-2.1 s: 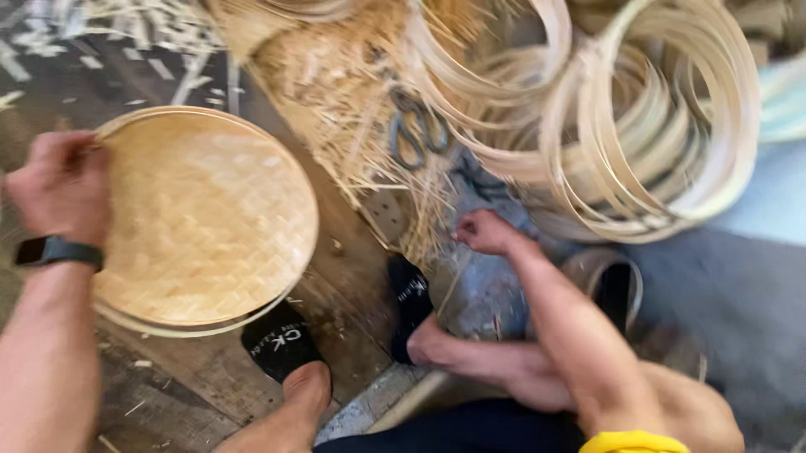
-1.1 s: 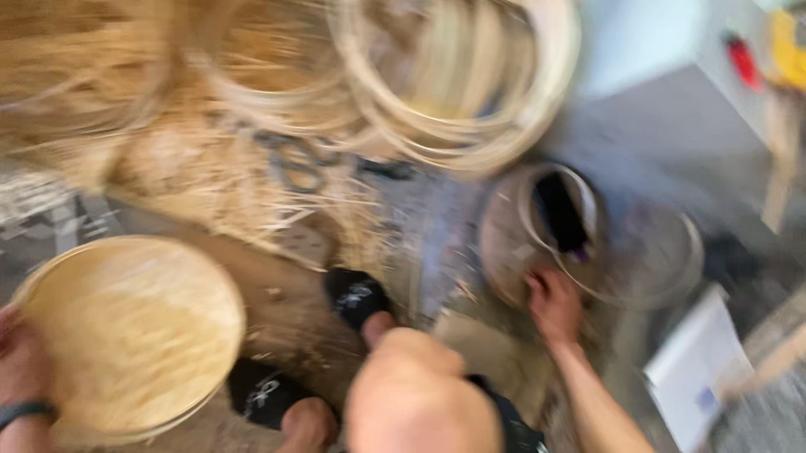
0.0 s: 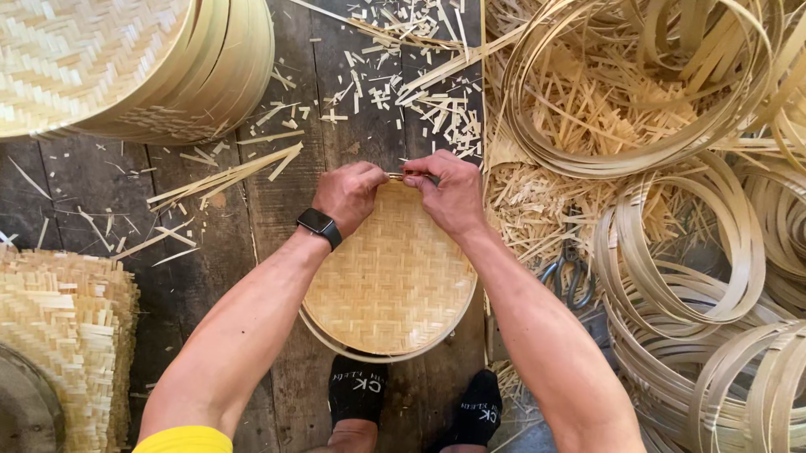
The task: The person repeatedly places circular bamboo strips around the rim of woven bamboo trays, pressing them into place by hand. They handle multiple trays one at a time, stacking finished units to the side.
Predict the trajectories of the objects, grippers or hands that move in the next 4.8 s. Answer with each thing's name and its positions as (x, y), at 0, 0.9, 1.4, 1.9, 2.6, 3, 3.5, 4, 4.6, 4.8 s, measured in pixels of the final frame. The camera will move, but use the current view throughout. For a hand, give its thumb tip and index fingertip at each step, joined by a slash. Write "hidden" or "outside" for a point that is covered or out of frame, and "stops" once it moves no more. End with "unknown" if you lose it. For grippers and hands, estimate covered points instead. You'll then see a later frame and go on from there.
round woven bamboo tray: (388, 267) (386, 246) (386, 242) (387, 238) (379, 225) (379, 224) (386, 227) (386, 236) (391, 233) (385, 237)
circular bamboo rim strip: (388, 271) (384, 246) (383, 242) (384, 238) (379, 225) (379, 224) (386, 227) (386, 236) (391, 233) (385, 237)
small red clip: (411, 176) (293, 222) stops
left hand: (378, 177)/(385, 178) (344, 332)/(336, 314) (347, 322)/(332, 315) (353, 329)/(330, 313) (360, 316)/(347, 310) (361, 316)/(349, 310) (365, 324)/(345, 307) (380, 333)/(358, 316) (383, 324)/(361, 308) (384, 327)/(361, 310)
right hand: (407, 179)/(407, 165) (409, 335)/(413, 323) (414, 329)/(412, 325) (403, 332)/(403, 308) (412, 315)/(411, 309) (408, 307)/(416, 298) (431, 313)/(427, 306) (395, 164)/(418, 145) (326, 175)/(343, 154) (372, 147)/(407, 147)

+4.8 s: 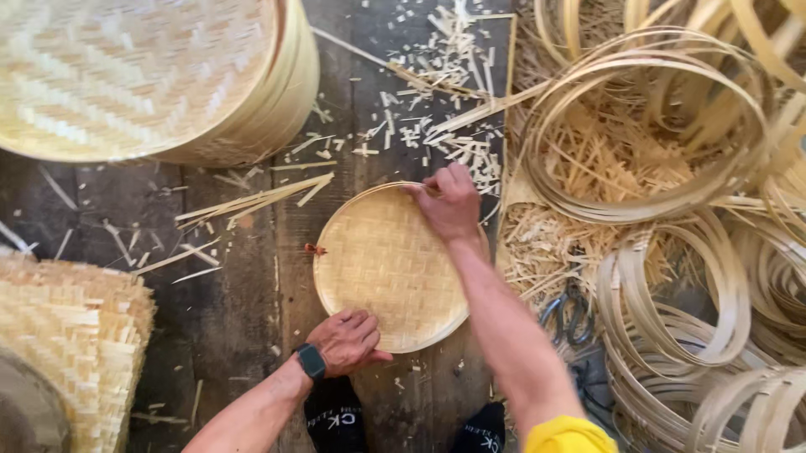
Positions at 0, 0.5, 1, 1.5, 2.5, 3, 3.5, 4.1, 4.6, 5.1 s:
round woven bamboo tray: (398, 267) (398, 268) (400, 270) (400, 264) (397, 254) (398, 252) (404, 251) (402, 257) (381, 271) (339, 270)
circular bamboo rim strip: (398, 267) (398, 268) (400, 270) (400, 264) (397, 254) (398, 252) (404, 251) (402, 257) (381, 271) (339, 270)
left hand: (389, 356)/(367, 338) (389, 356)/(365, 339) (389, 358)/(369, 343) (388, 357)/(366, 347) (379, 343)/(375, 339) (373, 353)/(366, 332) (350, 300)/(341, 298) (394, 359)/(392, 344) (321, 318)/(327, 289) (396, 349)/(391, 340)
right hand: (393, 181)/(426, 183) (456, 193)/(470, 206) (475, 242)/(488, 235) (415, 353)/(417, 345) (399, 346)/(397, 341) (397, 348)/(411, 335) (389, 344)/(407, 333) (414, 342)/(419, 336) (422, 341)/(428, 329) (415, 292)/(420, 284)

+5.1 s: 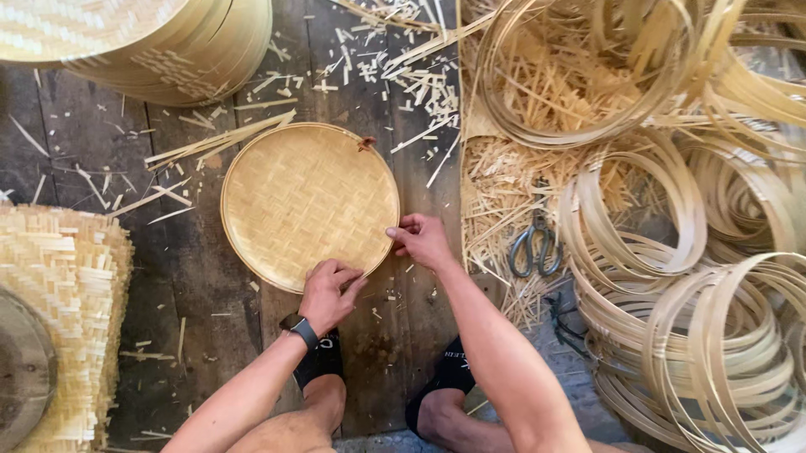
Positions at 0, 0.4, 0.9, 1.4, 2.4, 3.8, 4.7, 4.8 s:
round woven bamboo tray: (310, 208) (310, 206) (322, 196) (329, 206) (310, 254) hidden hidden hidden
round woven bamboo tray: (82, 25) (82, 25) (82, 25) (82, 25) (82, 25) outside (359, 224) (364, 223)
circular bamboo rim strip: (310, 208) (310, 206) (322, 196) (329, 206) (310, 254) hidden hidden hidden
circular bamboo rim strip: hidden hidden hidden hidden hidden hidden (591, 70) (558, 98)
small red clip: (365, 143) (365, 143) (365, 143) (365, 143) (377, 166) hidden hidden hidden
left hand: (368, 277)/(363, 269) (363, 275)/(355, 275) (352, 277)/(347, 274) (330, 232)/(309, 211) (243, 198)/(236, 184) outside (291, 234)/(261, 209) (303, 199)/(293, 178)
right hand: (387, 228)/(392, 223) (388, 230)/(395, 224) (384, 260)/(385, 254) (401, 251)/(420, 236) (385, 163)/(388, 150) (502, 179)/(482, 184) (673, 99)/(678, 104) (599, 142)/(593, 145)

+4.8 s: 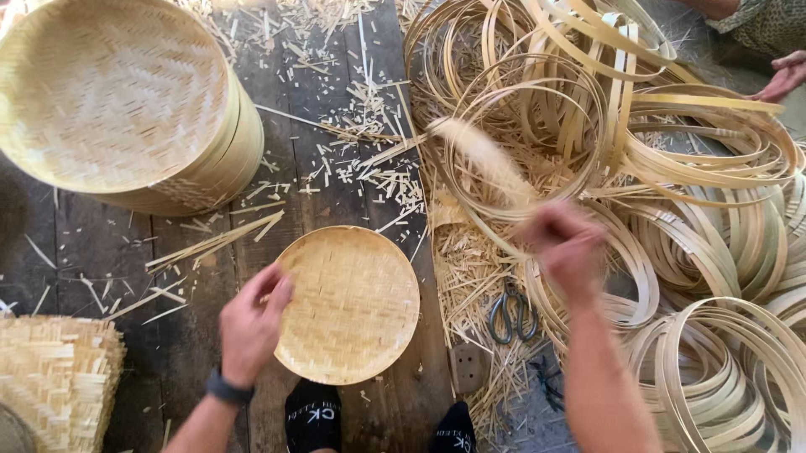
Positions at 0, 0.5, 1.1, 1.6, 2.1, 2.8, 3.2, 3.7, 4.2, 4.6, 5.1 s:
round woven bamboo tray: (344, 305) (340, 299) (340, 299) (340, 299) (339, 306) (344, 302) (344, 303) (337, 290) (338, 286) stops
circular bamboo rim strip: (489, 189) (363, 297) (373, 394) (348, 329) (339, 307) (343, 304) (344, 305) (335, 291) (336, 287) stops
thin bamboo hoop: hidden hidden hidden hidden hidden (453, 234) (438, 236) (519, 203) (498, 182) stops
left hand: (285, 287)/(276, 269) (312, 265)/(327, 270) (325, 270)/(336, 323) (345, 253)/(343, 242) (342, 237)/(344, 228) (342, 231)/(338, 229) (341, 234)/(338, 230) (304, 253)/(289, 226) (308, 371)/(292, 356) stops
right hand: (530, 219)/(525, 222) (356, 336)/(361, 306) (337, 310)/(339, 305) (395, 255)/(399, 253) (386, 244)/(398, 251) (378, 219)/(373, 208) (353, 230)/(355, 213) (599, 232)/(561, 203) (390, 334)/(389, 315) (359, 365)/(368, 355) (360, 364)/(364, 357)

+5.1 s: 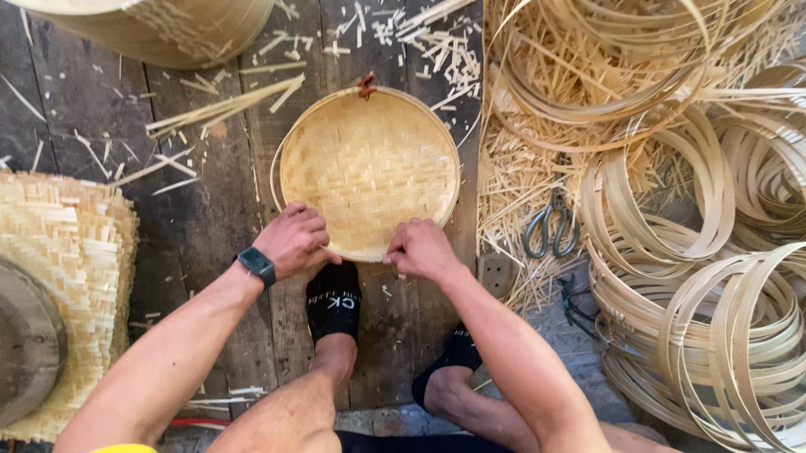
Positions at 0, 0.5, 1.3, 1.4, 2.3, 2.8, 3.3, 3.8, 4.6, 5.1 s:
round woven bamboo tray: (369, 175) (368, 165) (363, 156) (364, 157) (370, 164) (370, 166) (370, 167) (370, 163) (371, 161) (372, 154)
circular bamboo rim strip: (365, 175) (365, 165) (363, 156) (364, 157) (370, 164) (370, 166) (370, 167) (370, 163) (371, 161) (372, 154)
left hand: (337, 261)/(317, 245) (342, 262)/(327, 241) (332, 242)/(328, 238) (334, 243)/(328, 239) (355, 257)/(334, 239) (356, 259)/(335, 242) (359, 256)/(338, 242) (365, 251)/(343, 237) (338, 254)/(348, 236) (344, 236)/(340, 225)
right hand: (386, 262)/(391, 256) (394, 253)/(377, 246) (391, 245)/(392, 240) (388, 243)/(395, 234) (405, 106)/(438, 86) (329, 110)/(332, 63) (340, 91)/(369, 81) (419, 88)/(432, 99) (356, 250)/(370, 241) (361, 241)/(369, 235)

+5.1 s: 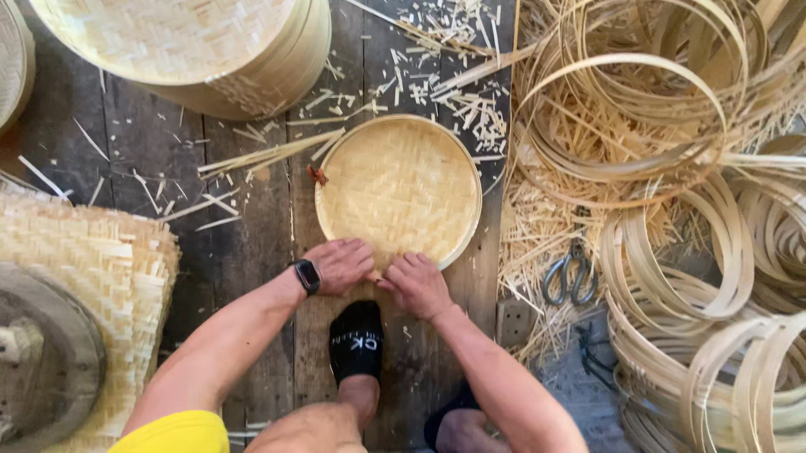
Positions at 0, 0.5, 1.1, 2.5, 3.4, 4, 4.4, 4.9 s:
round woven bamboo tray: (398, 199) (396, 194) (395, 194) (399, 189) (399, 190) (407, 195) (430, 222) (416, 215)
circular bamboo rim strip: (398, 199) (396, 194) (395, 194) (399, 189) (399, 190) (407, 195) (430, 222) (416, 215)
left hand: (367, 276)/(364, 265) (369, 276)/(364, 272) (355, 265)/(352, 259) (381, 270)/(378, 268) (386, 273)/(379, 270) (397, 286)/(391, 265) (422, 270)/(410, 258) (341, 247)/(315, 236)
right hand: (384, 282)/(392, 276) (399, 281)/(396, 272) (409, 285)/(410, 275) (417, 276)/(410, 275) (421, 277)/(432, 261) (429, 278)/(432, 262) (459, 276)/(482, 260) (438, 273)/(459, 260)

